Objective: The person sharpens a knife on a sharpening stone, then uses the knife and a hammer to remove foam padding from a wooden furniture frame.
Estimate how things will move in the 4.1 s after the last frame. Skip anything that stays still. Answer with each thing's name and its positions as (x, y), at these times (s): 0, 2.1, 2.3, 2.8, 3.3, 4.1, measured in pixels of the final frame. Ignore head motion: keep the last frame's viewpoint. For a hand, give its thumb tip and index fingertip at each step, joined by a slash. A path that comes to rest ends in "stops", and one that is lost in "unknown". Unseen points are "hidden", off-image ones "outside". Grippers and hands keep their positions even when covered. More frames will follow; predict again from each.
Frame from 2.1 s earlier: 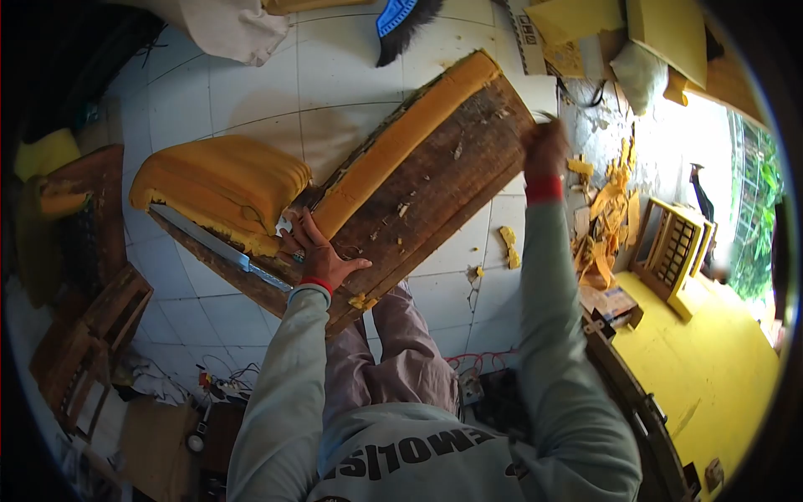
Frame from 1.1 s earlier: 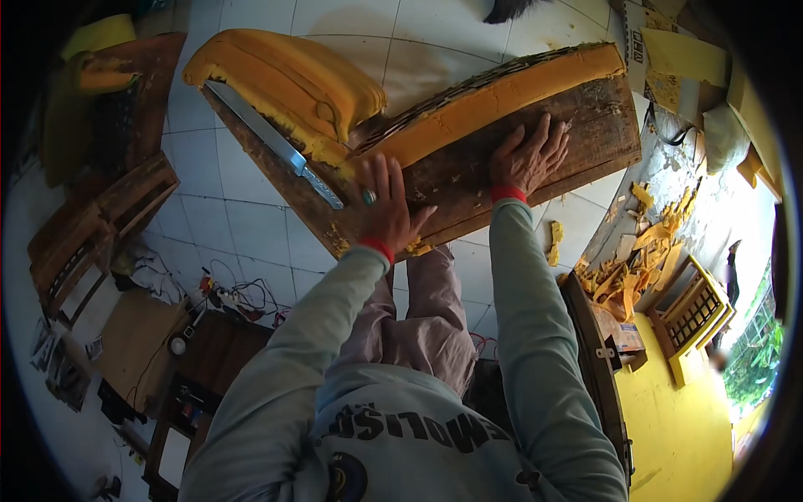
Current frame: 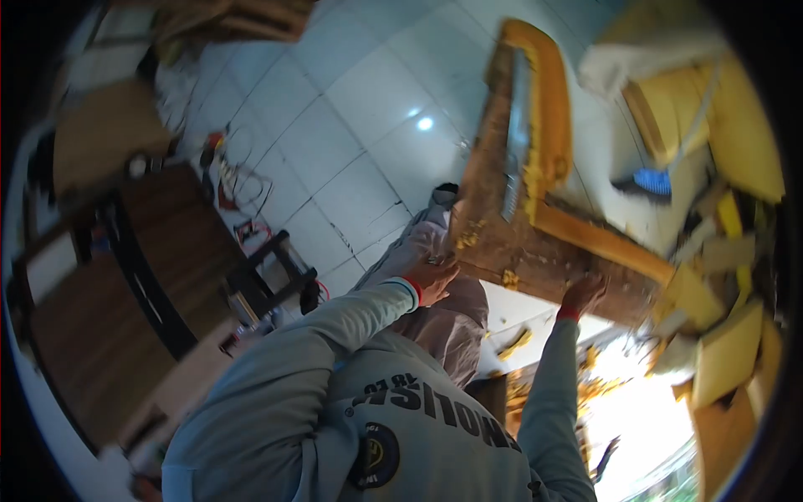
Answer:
left hand: (445, 295)/(454, 266) (276, 285)/(273, 279) (275, 286)/(274, 282) (232, 223)/(236, 223) (207, 133)/(211, 135) unknown
right hand: (590, 274)/(604, 271) (392, 319)/(401, 322) unknown

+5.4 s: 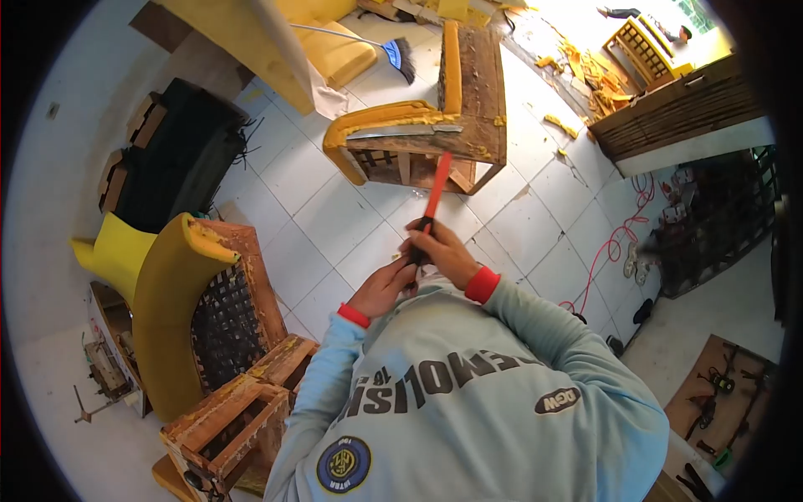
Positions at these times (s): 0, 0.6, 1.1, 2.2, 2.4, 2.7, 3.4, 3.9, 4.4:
hammer with orange and black handle: (434, 201) (528, 180) (528, 142) (494, 129) (495, 126) (493, 132) (489, 132) (477, 133) (466, 130)
left hand: (412, 269)/(422, 270) (483, 156)/(471, 137) (495, 123)/(470, 108) (490, 141)/(464, 139) (490, 143)/(463, 143) stops
right hand: (416, 233)/(408, 231) (518, 177)/(518, 181) (524, 135)/(525, 140) (502, 129)/(501, 126) (500, 129)/(500, 127) (500, 135)/(499, 131) (499, 135)/(500, 132) (487, 135)/(489, 131) (478, 133)/(479, 128)

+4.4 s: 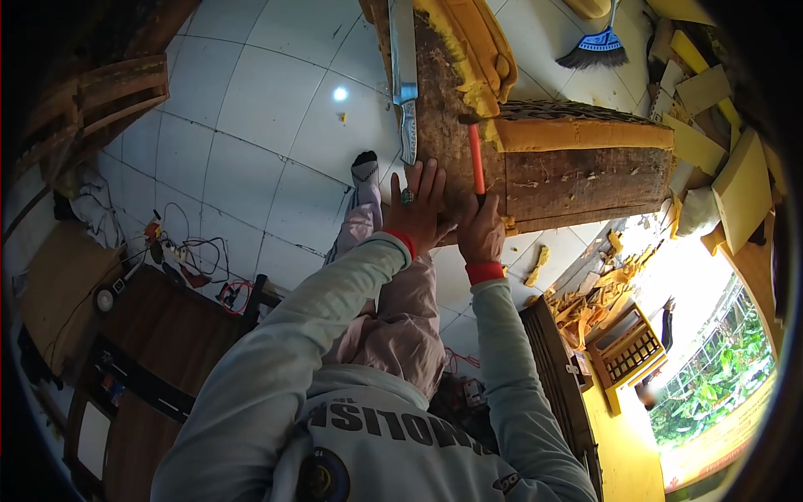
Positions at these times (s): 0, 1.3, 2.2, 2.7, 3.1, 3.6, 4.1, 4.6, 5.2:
hammer with orange and black handle: (478, 168) (493, 149) (512, 160) (467, 95) (467, 103) (600, 118) (438, 62) (461, 65) (433, 52)
long knife with metal handle: (404, 79) (404, 79) (404, 79) (392, 52) (363, 50) (469, 150) (514, 193) (507, 152) (507, 152)
left hand: (452, 226)/(439, 173) (453, 226)/(441, 172) (480, 145)/(469, 94) (401, 143)/(377, 113) (365, 144)/(353, 131) (434, 239)/(422, 220) (428, 237)/(424, 198) (320, 210)/(294, 184) (317, 208)/(300, 189)
right hand: (470, 198)/(483, 197) (483, 185)/(493, 188) (504, 187)/(494, 194) (473, 132)/(482, 132) (471, 137)/(482, 133) (558, 141)/(544, 133) (449, 99)/(466, 100) (444, 84)/(455, 89) (427, 85)/(442, 90)

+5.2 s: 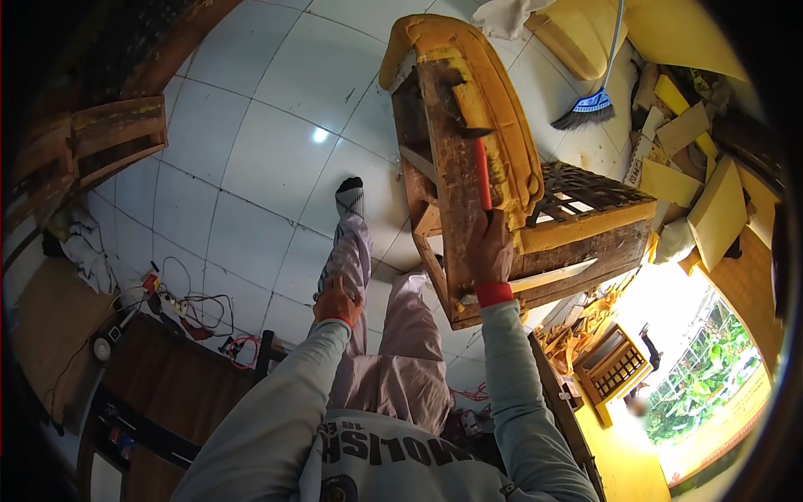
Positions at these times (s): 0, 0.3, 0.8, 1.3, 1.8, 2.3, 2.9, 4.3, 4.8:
hammer with orange and black handle: (483, 179) (485, 158) (468, 133) (463, 103) (467, 86) (478, 79) (514, 144) (551, 264) (550, 270)
left hand: (356, 297)/(337, 277) (350, 294)/(332, 276) (352, 280)/(333, 264) (428, 144)/(428, 146) (426, 141)/(418, 136) (429, 142)/(420, 136) (429, 139)/(430, 145) (514, 237)/(514, 191) (496, 252)/(504, 211)
right hand: (479, 215)/(488, 216) (478, 195)/(486, 198) (467, 166)/(477, 164) (475, 139)/(485, 139) (481, 122)/(492, 118) (494, 114)/(504, 113) (524, 178)/(532, 172) (540, 291)/(533, 293) (540, 299)/(537, 302)

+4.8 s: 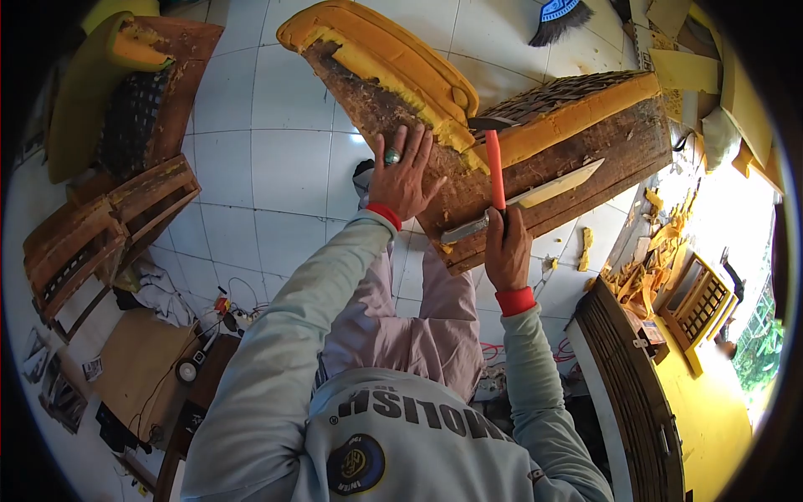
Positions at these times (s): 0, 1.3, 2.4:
hammer with orange and black handle: (497, 176) (456, 170) (487, 190)
left hand: (442, 177)/(428, 134) (389, 181)/(358, 149) (471, 205)/(447, 157)
right hand: (494, 212)/(498, 217) (450, 194)/(463, 193) (487, 223)/(488, 228)

